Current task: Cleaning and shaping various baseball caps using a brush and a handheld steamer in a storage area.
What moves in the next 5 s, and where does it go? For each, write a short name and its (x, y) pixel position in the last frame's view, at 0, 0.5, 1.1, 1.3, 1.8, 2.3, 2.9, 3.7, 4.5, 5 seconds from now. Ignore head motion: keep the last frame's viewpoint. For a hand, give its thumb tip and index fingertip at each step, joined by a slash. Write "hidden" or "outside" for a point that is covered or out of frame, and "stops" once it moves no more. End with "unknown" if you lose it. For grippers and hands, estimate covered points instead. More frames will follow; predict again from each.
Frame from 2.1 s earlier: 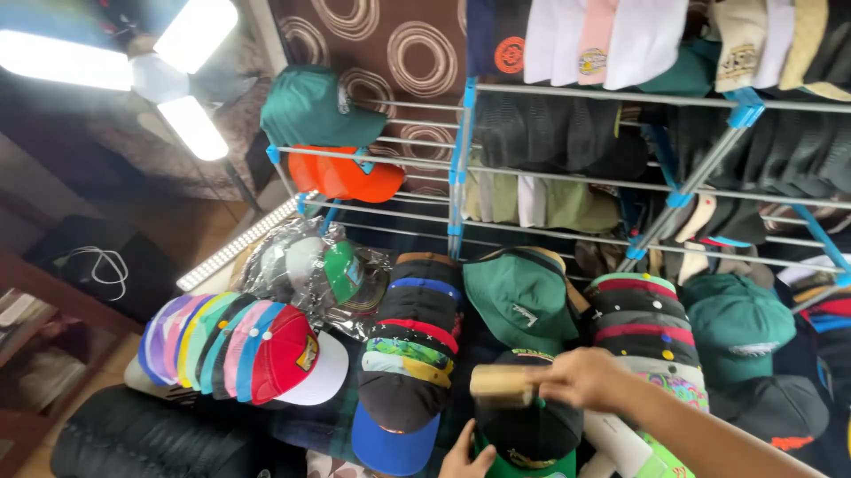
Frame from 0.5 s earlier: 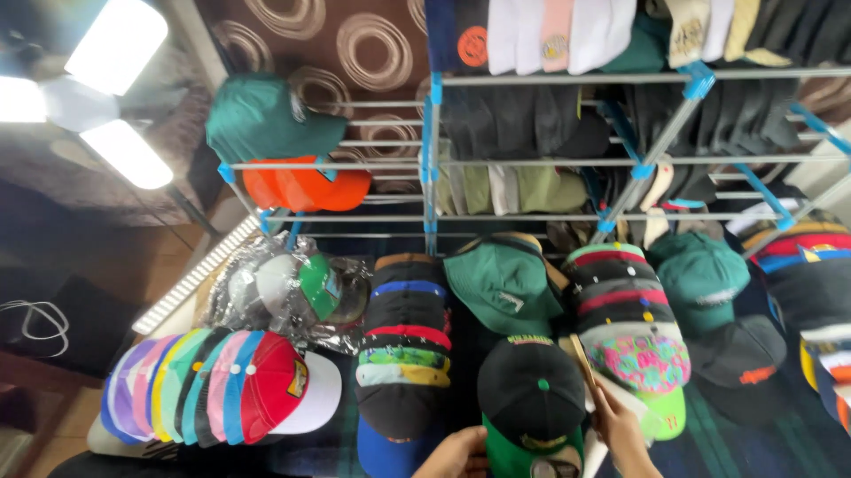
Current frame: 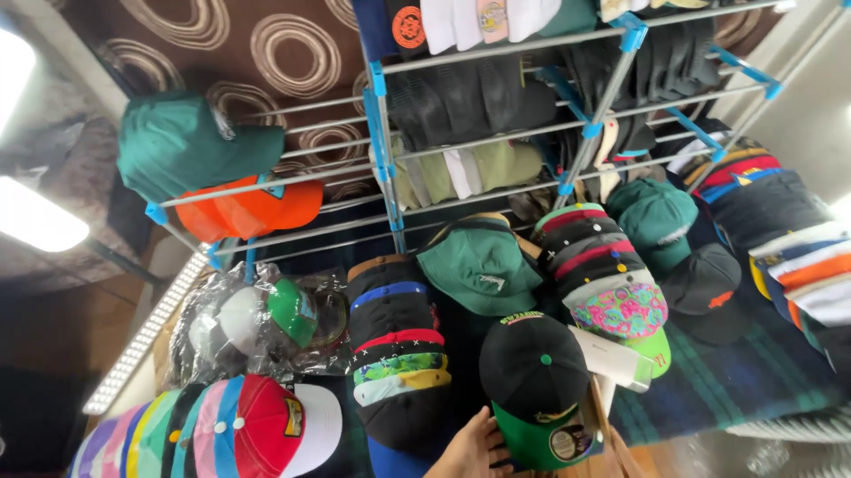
wooden hand brush: (601, 412) (542, 456) (565, 448) (554, 407) (506, 365) (475, 344) (600, 373) (568, 349) (598, 410) (496, 434)
left hand: (487, 403)/(512, 418) (477, 403)/(512, 420) (466, 410)/(506, 426) (466, 412)/(504, 427) (464, 415)/(505, 417) (451, 411)/(489, 402) (457, 397)/(491, 398) (461, 406)/(494, 411) (472, 417)/(497, 425) (463, 416)/(501, 422)
right hand: (571, 462)/(566, 428) (549, 475)/(552, 444) outside/(562, 445) (565, 447)/(560, 417) (528, 380)/(522, 377) (483, 350)/(484, 341) (621, 404)/(604, 385) (589, 385)/(588, 361) (599, 450)/(604, 421) (518, 470)/(507, 438)

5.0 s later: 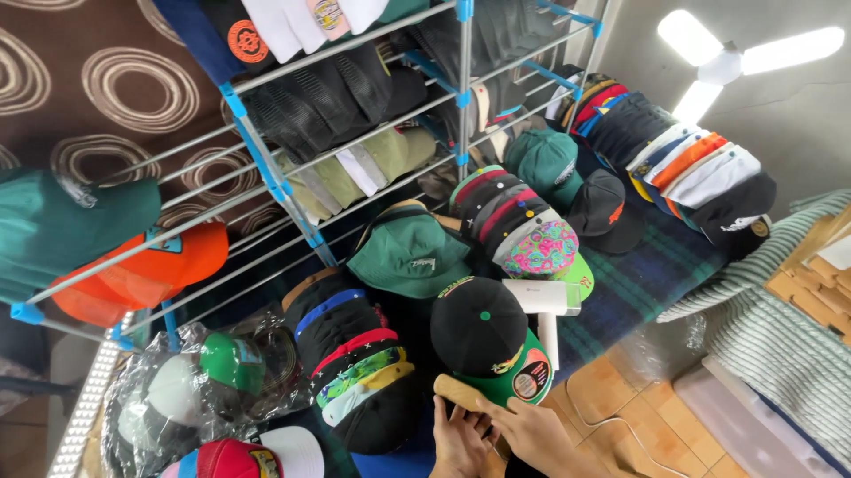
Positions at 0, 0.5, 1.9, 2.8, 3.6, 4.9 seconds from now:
wooden hand brush: (471, 398) (641, 360) (591, 298) stops
black cap with green brim: (487, 340) (487, 340) (496, 334) (505, 329) (568, 385) (506, 363)
left hand: (437, 395)/(473, 387) (453, 380)/(481, 380) (460, 336)/(440, 342) (464, 354)/(427, 327) (504, 402)/(503, 397) (451, 368)/(444, 374)
right hand: (501, 423)/(483, 399) (653, 391)/(652, 371) (515, 303)/(506, 293) (542, 275)/(527, 264) (592, 326)/(582, 315) (526, 308)/(526, 312)

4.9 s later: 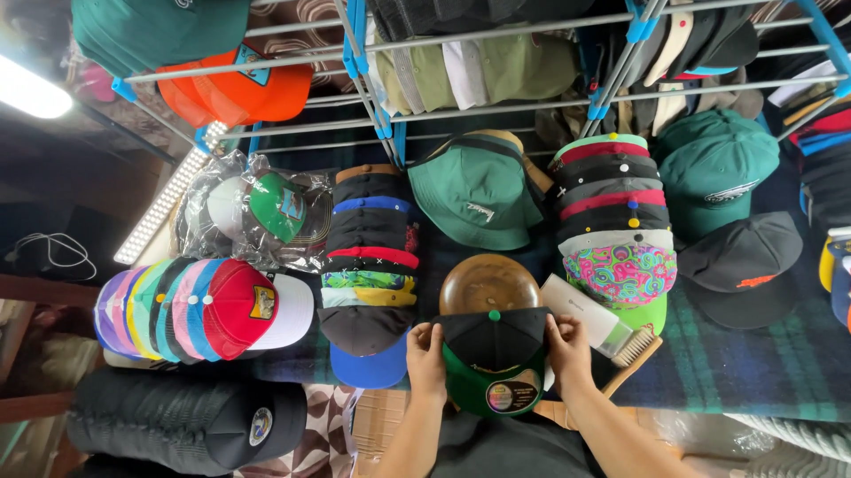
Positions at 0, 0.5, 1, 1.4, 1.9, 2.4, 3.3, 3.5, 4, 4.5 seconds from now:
black cap with green brim: (493, 356) (494, 349) (487, 349) (487, 353) (488, 351) (489, 361) (457, 377) (480, 389) (498, 393) (562, 372)
left hand: (437, 328)/(432, 327) (478, 327)/(430, 319) (460, 322)/(429, 312) (485, 317)/(428, 310) (472, 312)/(431, 296) (423, 312)/(441, 310) (394, 313)/(430, 328) (418, 337)/(455, 355) (432, 341)/(457, 338) (503, 324)/(530, 327)
right hand: (552, 319)/(551, 321) (513, 327)/(545, 300) (499, 342)/(544, 304) (508, 336)/(542, 302) (514, 324)/(546, 296) (560, 331)/(546, 321) (546, 376)/(513, 355) (562, 401)/(526, 371) (600, 408)/(559, 380) (603, 395)/(606, 380)

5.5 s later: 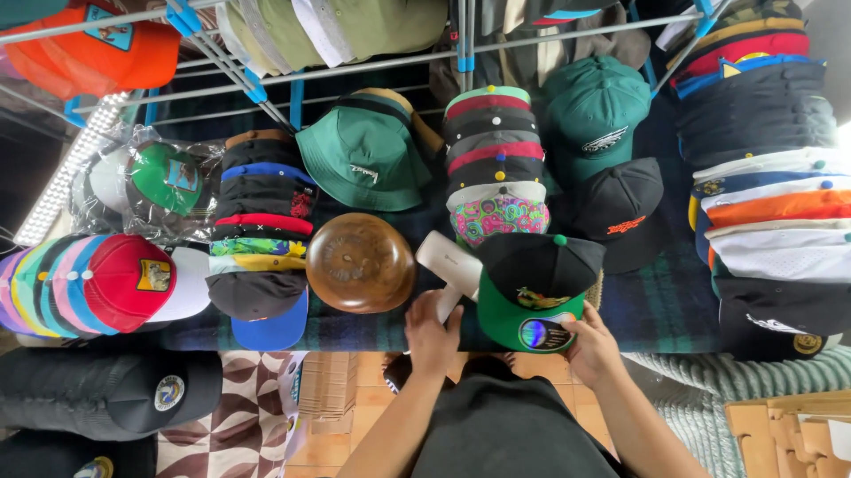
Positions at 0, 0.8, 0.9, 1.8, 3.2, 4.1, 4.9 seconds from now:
black cap with green brim: (537, 285) (516, 257) (517, 258) (508, 266) (497, 248) (491, 253) (501, 247)
white handheld steamer: (451, 270) (451, 298) (452, 303) (452, 314) (450, 315) (450, 309) (450, 291)
left hand: (459, 308)/(439, 294) (418, 343)/(406, 324) (418, 346)/(406, 326) (416, 355)/(403, 343) (418, 355)/(404, 339) (424, 350)/(405, 338) (434, 323)/(427, 310)
right hand: (565, 324)/(573, 295) (540, 273)/(555, 265) (537, 274)/(554, 271) (538, 279)/(556, 270) (479, 259)/(550, 226) (479, 245)/(536, 212) (667, 237)/(673, 237)

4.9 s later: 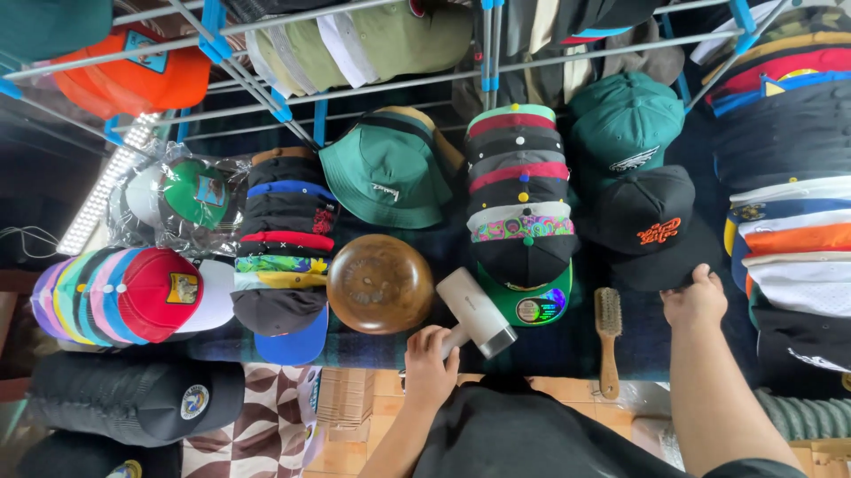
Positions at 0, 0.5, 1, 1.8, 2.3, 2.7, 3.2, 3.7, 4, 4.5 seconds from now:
white handheld steamer: (472, 316) (460, 316) (460, 316) (460, 316) (460, 316) (460, 316) (472, 319) (492, 322) (511, 308) (468, 335)
black cap with orange logo: (652, 226) (539, 343) (438, 335) (392, 296) (395, 305) (401, 302) (380, 301) (397, 297) stops
left hand: (455, 348)/(448, 334) (506, 320)/(520, 309) (387, 316)/(398, 310) (329, 235)/(333, 236) (377, 226)/(384, 232) (355, 223)/(364, 230) (332, 309)/(329, 285) (368, 348)/(362, 325) (367, 347)/(364, 331) (356, 349)/(353, 335)
right hand: (703, 264)/(709, 264) (582, 314)/(579, 303) (468, 300)/(472, 289) (439, 332)/(444, 326) (414, 359)/(414, 358) (419, 368)/(431, 374) (438, 336)/(460, 349) (473, 355)/(488, 361) (492, 348)/(493, 356) (509, 353)/(492, 326)

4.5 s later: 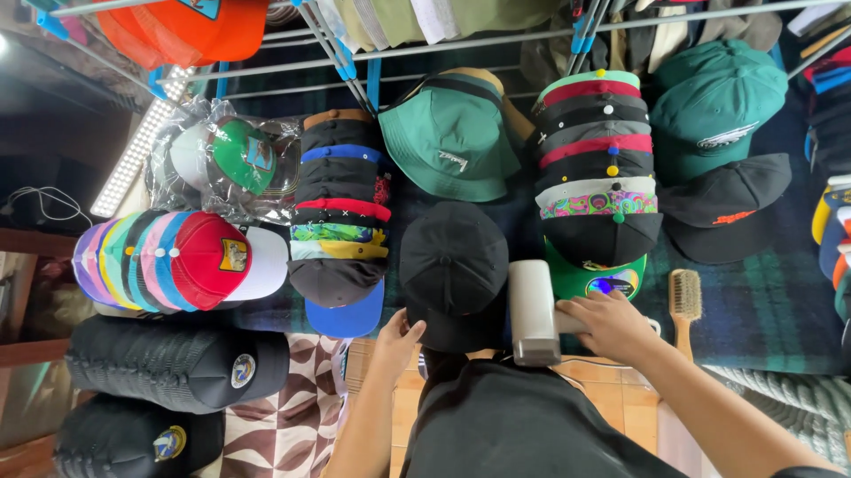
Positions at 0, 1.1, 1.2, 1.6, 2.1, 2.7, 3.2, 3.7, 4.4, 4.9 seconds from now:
wooden hand brush: (683, 308) (683, 308) (683, 308) (683, 308) (683, 308) (708, 304) (528, 266) (460, 239) (499, 339) (443, 249)
white handheld steamer: (536, 313) (527, 291) stops
black cap with orange logo: (455, 274) (451, 279) (446, 280) (447, 278) (445, 275) (454, 278) (459, 279) (445, 292) (428, 275) (432, 284)
left hand: (418, 323)/(411, 310) (397, 243)/(412, 238) (391, 246)/(405, 244) (391, 239)/(405, 239) (392, 250)/(406, 250) (398, 255)/(394, 232) (462, 284)/(421, 239) (440, 316)/(398, 243) (400, 309)/(396, 245) (407, 306)/(397, 243)
right hand: (578, 332)/(561, 305) (497, 251)/(499, 250) (488, 251)/(497, 252) (497, 269)/(499, 260) (572, 285)/(577, 270) (700, 344)/(708, 336) (566, 297)/(551, 274) (480, 251)/(502, 267) (493, 361)/(505, 344) (462, 274)/(458, 268)

